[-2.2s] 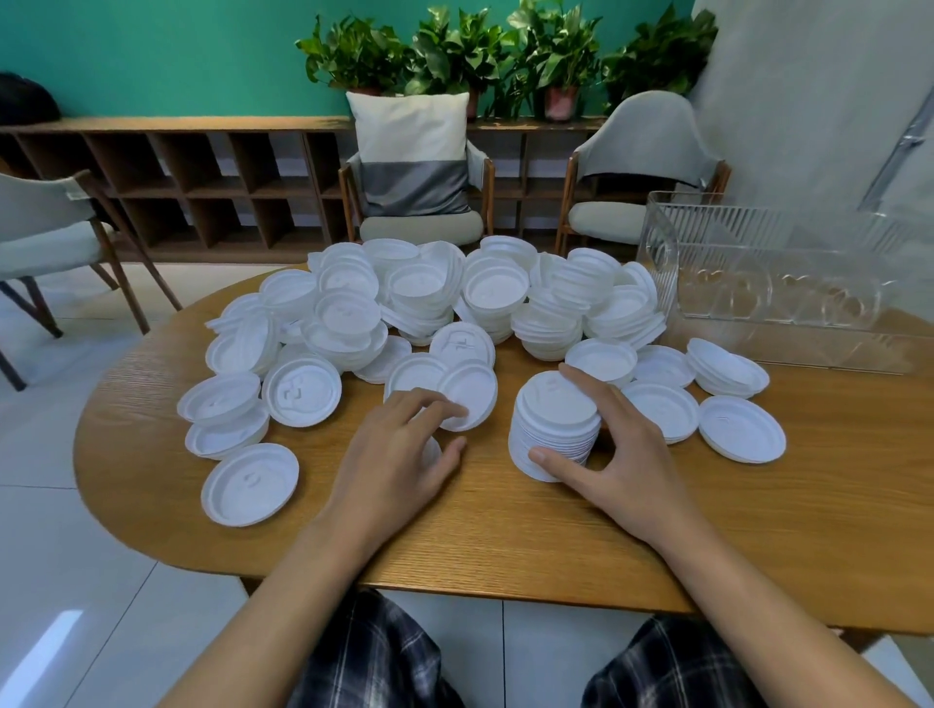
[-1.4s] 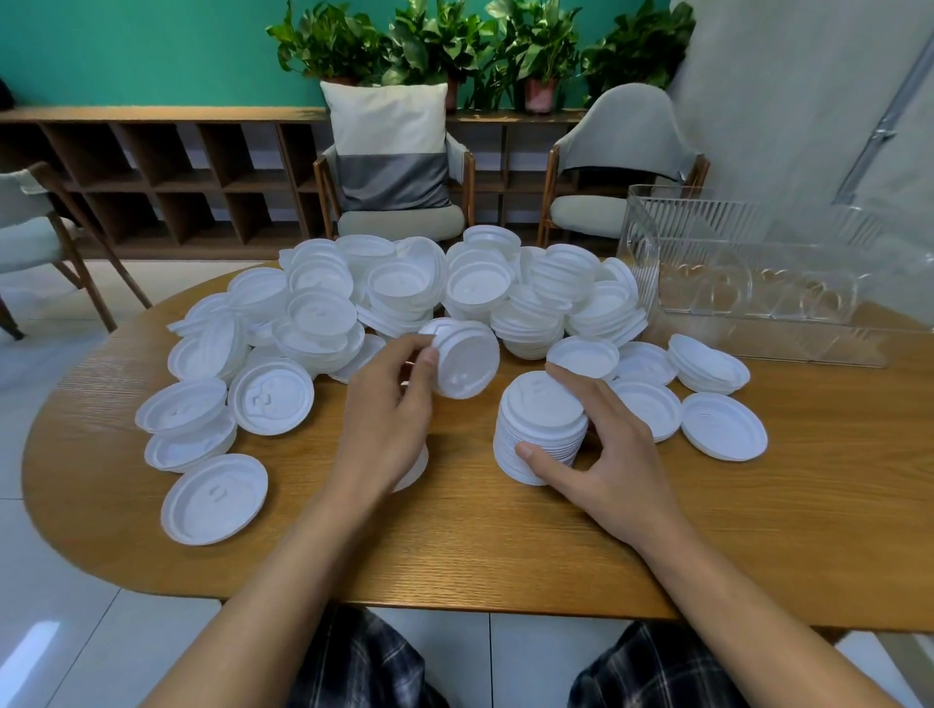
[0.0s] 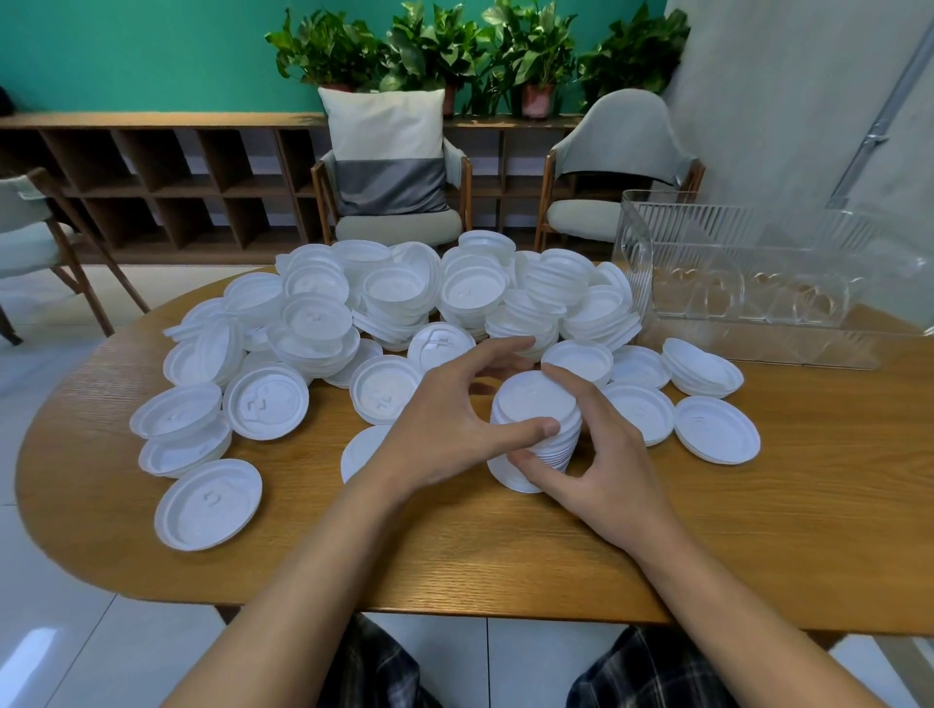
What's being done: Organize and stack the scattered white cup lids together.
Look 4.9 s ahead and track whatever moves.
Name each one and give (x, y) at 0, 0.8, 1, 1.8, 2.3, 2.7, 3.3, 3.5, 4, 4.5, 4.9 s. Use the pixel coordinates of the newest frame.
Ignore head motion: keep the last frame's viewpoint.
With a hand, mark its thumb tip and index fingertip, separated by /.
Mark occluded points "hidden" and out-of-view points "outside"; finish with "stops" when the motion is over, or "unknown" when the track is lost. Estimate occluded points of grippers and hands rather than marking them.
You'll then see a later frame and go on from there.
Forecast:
white cup lid: (387, 388) (387, 388) (387, 388) (437, 395) (461, 347) (517, 381) (534, 398) (533, 403) stops
left hand: (547, 426)/(530, 341) (556, 433)/(538, 356) (491, 404)/(483, 366) (448, 434)/(457, 404) (446, 347)/(442, 315) (496, 354)/(496, 330) (546, 425)/(525, 349) (537, 433)/(523, 343) (550, 438)/(522, 351) (467, 437)/(454, 425) (451, 433)/(452, 425)
right hand: (512, 456)/(539, 370) (514, 466)/(538, 371) (509, 464)/(537, 369) (509, 460)/(537, 367) (516, 450)/(539, 367) (515, 451)/(553, 353) (514, 452)/(547, 361) (516, 456)/(544, 362) (514, 467)/(536, 371) stops

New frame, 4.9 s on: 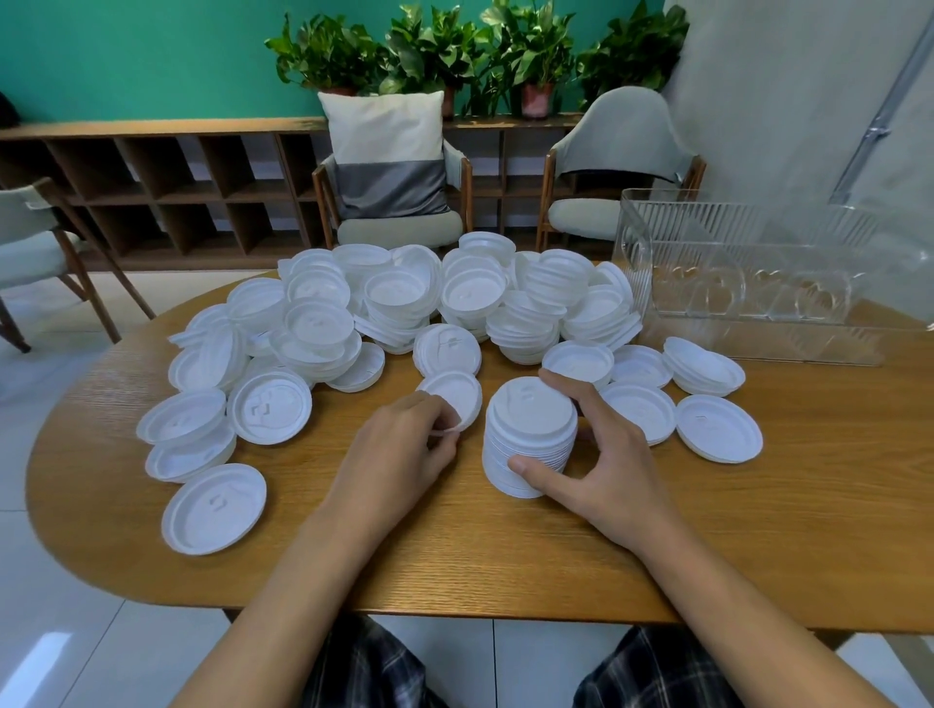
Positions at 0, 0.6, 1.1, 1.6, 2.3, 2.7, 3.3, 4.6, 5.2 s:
white cup lid: (450, 400) (451, 369) (500, 383) (522, 399) (532, 387) (536, 380) (530, 387) hidden hidden
white cup lid: (379, 457) (379, 457) (379, 457) (379, 457) (379, 457) (379, 457) (379, 457) (456, 400) (492, 407)
left hand: (453, 435)/(454, 427) (467, 418)/(446, 407) (470, 362)/(470, 350) (510, 425)/(528, 362) (536, 438)/(530, 367) (569, 432)/(512, 384) (571, 436)/(526, 382) (484, 404)/(453, 368) (465, 418)/(476, 356)
right hand: (515, 468)/(535, 379) (513, 467)/(538, 377) (514, 461)/(545, 360) (516, 460)/(536, 372) (516, 454)/(541, 368) (522, 461)/(551, 367) (522, 459)/(551, 374) (471, 462)/(509, 381) (469, 462)/(507, 372)

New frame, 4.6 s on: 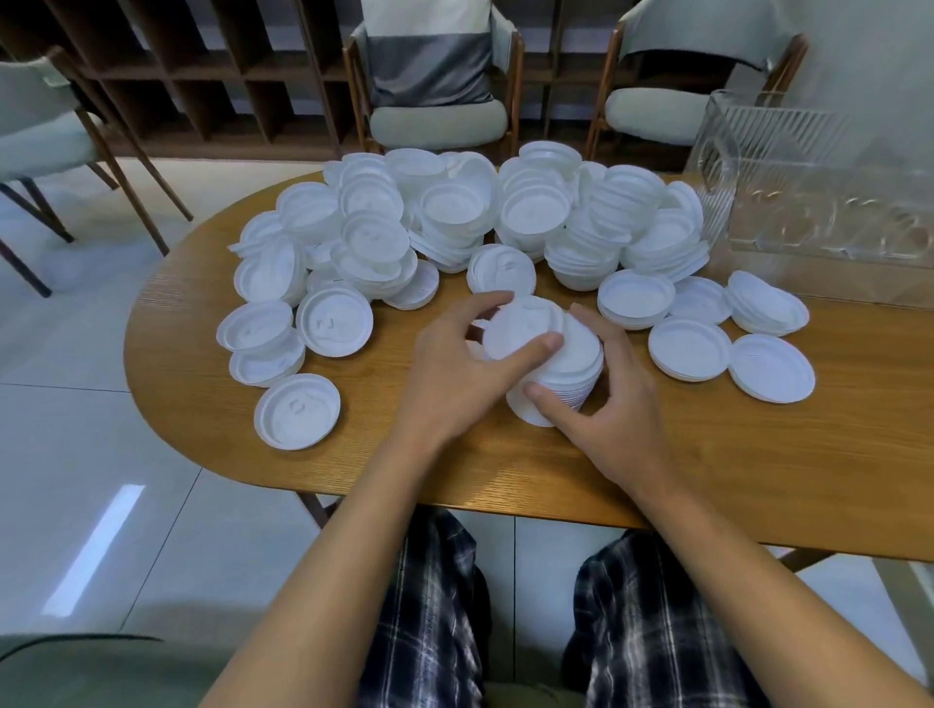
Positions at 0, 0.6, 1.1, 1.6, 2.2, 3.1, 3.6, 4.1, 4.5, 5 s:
white cup lid: (522, 331) (555, 339) (554, 340) (557, 342) (567, 341) hidden hidden hidden hidden hidden
white cup lid: (505, 339) (505, 339) (505, 339) (505, 339) (505, 339) (553, 325) (564, 335) (561, 333) (553, 341) (469, 318)
left hand: (552, 338)/(519, 298) (529, 348)/(543, 287) (571, 363)/(550, 303) (600, 366)/(542, 325) (510, 366)/(489, 333) (551, 362)/(570, 284) (579, 348)/(575, 282) (581, 361)/(568, 279) (560, 374)/(551, 305) (534, 362)/(522, 296)
right hand: (531, 389)/(573, 314) (530, 390)/(574, 305) (530, 391)/(581, 302) (534, 394)/(574, 313) (535, 386)/(579, 313) (537, 378)/(580, 305) (539, 379)/(602, 293) (539, 378)/(605, 293) (535, 384)/(576, 307) (520, 394)/(564, 310)

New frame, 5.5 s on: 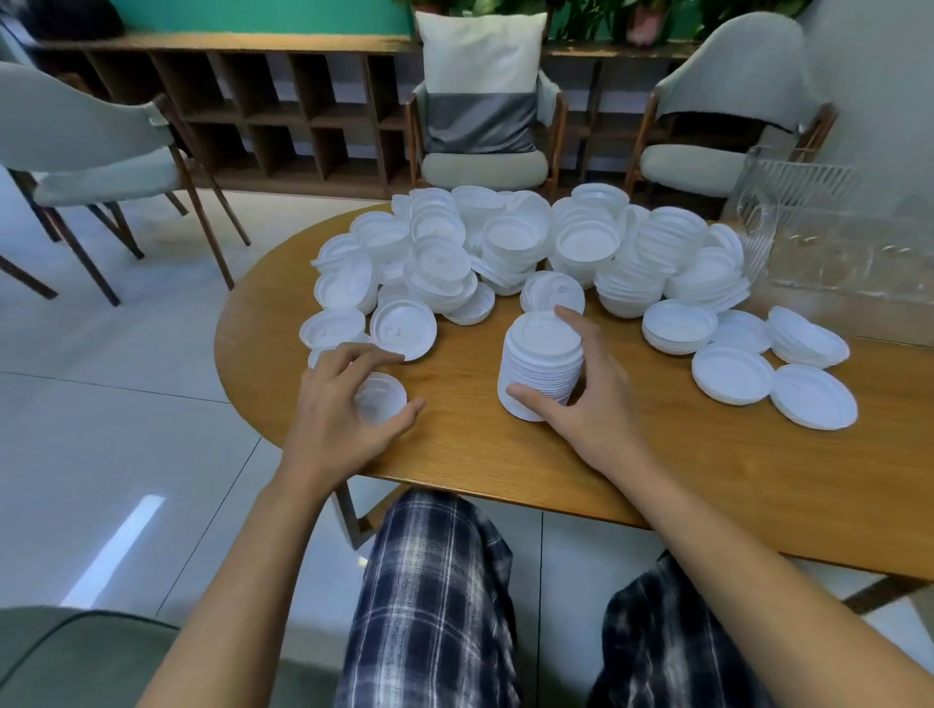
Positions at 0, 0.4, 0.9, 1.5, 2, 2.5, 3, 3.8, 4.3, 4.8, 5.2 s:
white cup lid: (375, 399) (385, 389) (431, 316) (463, 326) (472, 321) (476, 326) (478, 330) (488, 328) (488, 328) (488, 328) hidden
white cup lid: (403, 328) (403, 328) (403, 328) (403, 328) (403, 328) (403, 328) (403, 328) (399, 328) (421, 329) (444, 293) (480, 323)
left hand: (420, 401)/(401, 364) (406, 394)/(408, 366) (428, 287)/(424, 279) (468, 331)/(475, 308) (493, 335)/(469, 291) (512, 341)/(465, 314) (511, 347)/(486, 309) (422, 364)/(412, 342) (426, 358)/(422, 339) (426, 299)/(416, 262) (473, 312)/(458, 299)
right hand: (511, 391)/(553, 313) (473, 392)/(512, 314) (457, 370)/(487, 305) (459, 367)/(487, 302) (457, 371)/(514, 287) (461, 370)/(499, 297) (455, 379)/(492, 301) (460, 374)/(493, 306) (460, 375)/(494, 307) (466, 367)/(504, 298) (468, 368)/(501, 302)

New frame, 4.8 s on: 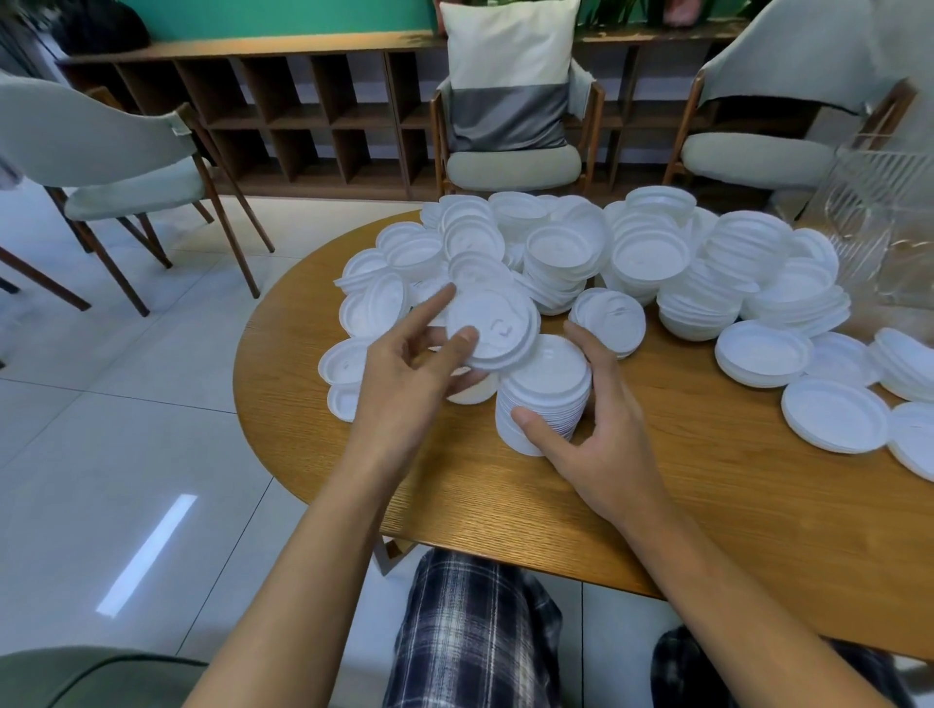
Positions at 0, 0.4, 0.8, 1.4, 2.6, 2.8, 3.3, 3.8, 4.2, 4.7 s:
white cup lid: (489, 324) (534, 361) (539, 365) (543, 365) (549, 366) (549, 366) (549, 366) hidden hidden hidden
white cup lid: (471, 382) (471, 382) hidden hidden (470, 377) (466, 365) (499, 311) (548, 360) stops
left hand: (470, 335)/(456, 290) (529, 353)/(507, 333) (573, 393)/(539, 327) (572, 396)/(539, 328) (475, 402)/(465, 398) (473, 369)/(454, 370) (484, 321)/(460, 282) (553, 358)/(513, 343) (561, 383)/(531, 306) (585, 389)/(543, 331)

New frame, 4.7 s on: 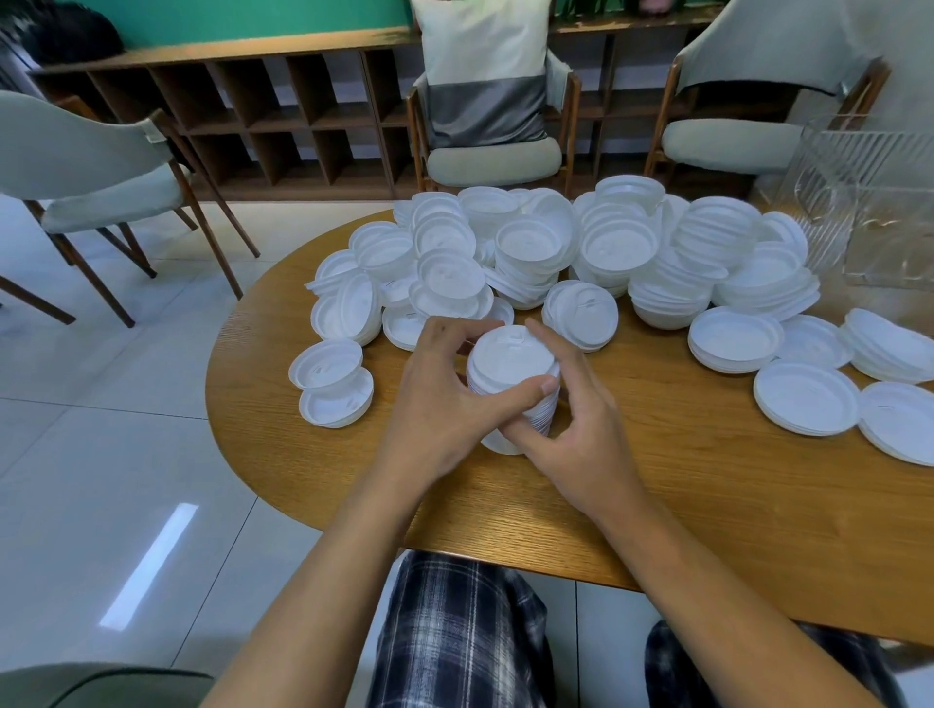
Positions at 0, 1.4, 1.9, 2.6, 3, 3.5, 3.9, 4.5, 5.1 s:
white cup lid: (512, 359) (535, 353) (535, 353) (535, 353) (535, 353) hidden hidden hidden hidden
white cup lid: (325, 363) (429, 360) (458, 354) (461, 326) (474, 303) (520, 342) (520, 340) (531, 349) (535, 351)
white cup lid: (336, 401) (425, 400) (447, 378) (463, 398) (463, 398) (463, 398) (463, 398) (463, 398) (447, 398)
left hand: (549, 383)/(507, 326) (458, 399)/(444, 370) (475, 364)/(468, 361) (459, 333)/(458, 324) (460, 307)/(444, 268) (530, 332)/(503, 329) (523, 369)/(515, 304) (571, 378)/(520, 326) (485, 416)/(466, 380)
right hand: (495, 412)/(528, 330) (490, 413)/(533, 337) (508, 399)/(556, 329) (504, 399)/(555, 328) (507, 388)/(556, 326) (511, 388)/(556, 316) (508, 388)/(559, 315) (508, 405)/(552, 321) (504, 399)/(549, 326)

